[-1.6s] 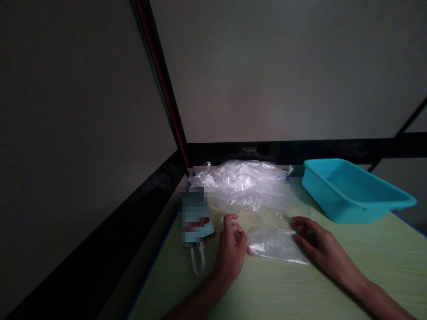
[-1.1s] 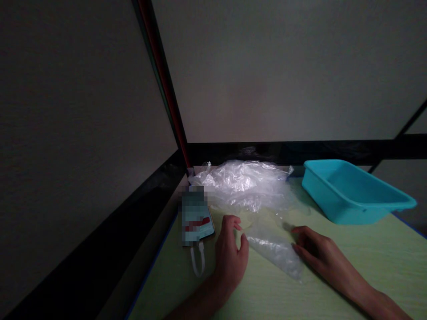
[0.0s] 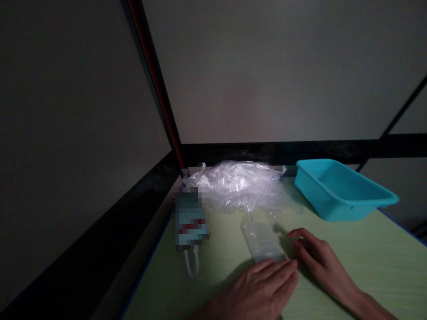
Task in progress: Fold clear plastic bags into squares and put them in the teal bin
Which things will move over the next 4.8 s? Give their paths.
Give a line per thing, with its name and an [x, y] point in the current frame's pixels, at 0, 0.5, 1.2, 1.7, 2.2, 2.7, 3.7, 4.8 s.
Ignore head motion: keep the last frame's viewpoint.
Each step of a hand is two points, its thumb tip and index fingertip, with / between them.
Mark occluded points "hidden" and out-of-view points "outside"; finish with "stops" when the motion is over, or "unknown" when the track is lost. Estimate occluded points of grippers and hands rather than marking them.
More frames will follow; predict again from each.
left hand: [286, 302]/[299, 278] [289, 310]/[295, 279] outside/[290, 291] [290, 305]/[287, 286] [290, 305]/[287, 286] [290, 307]/[295, 285] [291, 303]/[296, 282] [293, 313]/[305, 291]
right hand: [294, 243]/[289, 242] [293, 244]/[287, 245] [290, 289]/[267, 271] outside/[254, 279] outside/[250, 274] [263, 283]/[238, 249] unknown

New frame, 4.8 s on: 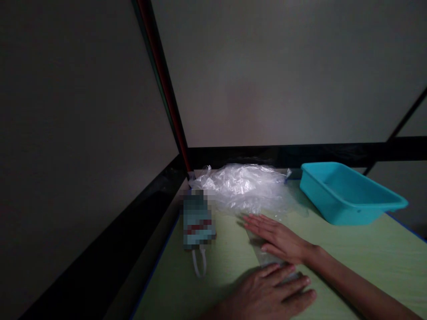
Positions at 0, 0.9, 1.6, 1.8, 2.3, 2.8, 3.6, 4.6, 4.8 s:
folded clear plastic bag: [272, 259] [275, 259] [275, 255] [275, 255] [273, 252] [274, 248] [273, 245] [275, 246] [277, 245]
left hand: [300, 315]/[312, 294] [263, 266]/[273, 256] [284, 303]/[278, 270] [271, 285]/[275, 274] [273, 274]/[272, 280] [262, 254]/[266, 241] [257, 257]/[252, 225] [271, 272]/[274, 238] [281, 286]/[278, 241]
right hand: [259, 251]/[243, 225] [293, 281]/[300, 291] [298, 279]/[288, 280] [299, 280]/[289, 281] [294, 277]/[279, 268] [283, 245]/[286, 251] [281, 241]/[283, 231] [285, 239]/[286, 229] [284, 239]/[286, 229]

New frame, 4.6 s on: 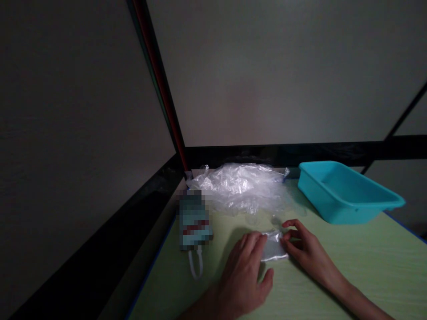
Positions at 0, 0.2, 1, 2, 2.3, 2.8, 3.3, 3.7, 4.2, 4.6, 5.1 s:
folded clear plastic bag: [272, 246] [274, 245] [271, 248] [270, 250] [271, 250] [271, 245] [271, 244] [280, 254] stops
left hand: [268, 272]/[271, 238] [278, 286]/[275, 241] [280, 287]/[271, 240] [288, 290]/[272, 239] [285, 288]/[273, 237] [270, 272]/[259, 227] [265, 267]/[266, 238] [273, 254]/[269, 260] [267, 244]/[261, 248] [267, 248]/[265, 249] [269, 249]/[271, 253]
right hand: [282, 239]/[283, 228] [281, 239]/[283, 229] [276, 260]/[263, 233] [271, 265]/[263, 235] [270, 267]/[263, 234] [287, 260]/[283, 264] [286, 257]/[278, 257] [283, 244]/[287, 249] [281, 241]/[286, 246] [281, 240]/[285, 247] [279, 244]/[285, 243]

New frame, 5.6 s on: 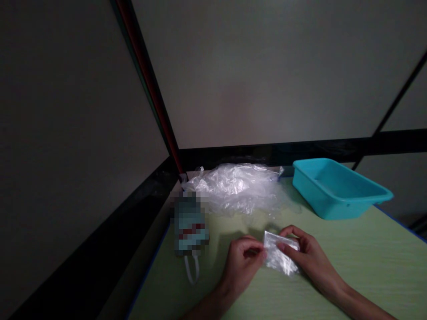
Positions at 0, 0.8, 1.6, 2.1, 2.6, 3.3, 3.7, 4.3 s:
folded clear plastic bag: [280, 253] [281, 260] [279, 256] [279, 259] [275, 251] [277, 259] [279, 271] [280, 252]
left hand: [267, 254]/[269, 254] [268, 252]/[257, 251] [262, 254]/[267, 253] [262, 257]/[271, 245] [258, 252]/[265, 236] [266, 262]/[273, 245] [269, 259]/[275, 260] [266, 258]/[273, 250]
right hand: [276, 242]/[282, 243] [276, 245]/[279, 241] [277, 247]/[275, 249] [276, 248]/[273, 243] [277, 248]/[273, 245] [280, 255]/[275, 248] [280, 261]/[273, 258] [279, 245]/[274, 222]

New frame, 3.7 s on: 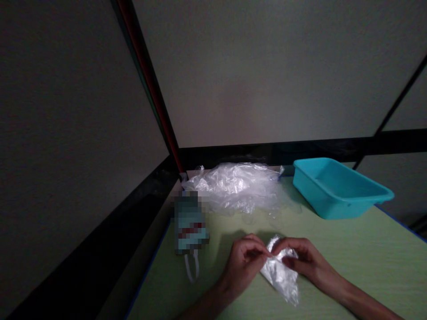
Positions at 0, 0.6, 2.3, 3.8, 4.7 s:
folded clear plastic bag: [280, 270] [280, 251] [338, 170] [319, 213] [319, 218]
teal plastic bin: [339, 188] [339, 188] hidden [385, 229] [391, 241]
left hand: [270, 258]/[276, 259] [266, 257]/[273, 250] unknown
right hand: [280, 261]/[274, 257] [280, 244]/[274, 222] [352, 165]/[348, 152] [339, 209]/[320, 196] [341, 211]/[338, 219]

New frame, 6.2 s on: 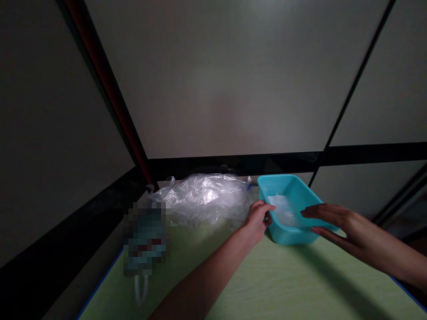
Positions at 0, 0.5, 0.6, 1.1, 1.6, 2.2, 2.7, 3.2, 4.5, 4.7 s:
crumpled clear plastic bag: [209, 196] [209, 196] [209, 196] [209, 196] [210, 197] [209, 197] [240, 216] [240, 279] [228, 298] [229, 299]
left hand: [272, 200]/[273, 201] [274, 197]/[274, 197] [274, 199]/[275, 200] [243, 277]/[241, 272] [236, 288]/[238, 290] [234, 273]/[230, 270] [222, 257]/[222, 234] [216, 234]/[227, 235] [200, 230]/[219, 228] [193, 224]/[212, 219]
right hand: [312, 230]/[299, 217] [307, 236]/[296, 219] [305, 233]/[295, 218] [232, 212]/[229, 206] [198, 210]/[198, 199] [206, 189]/[208, 184] [231, 197]/[238, 204] unknown

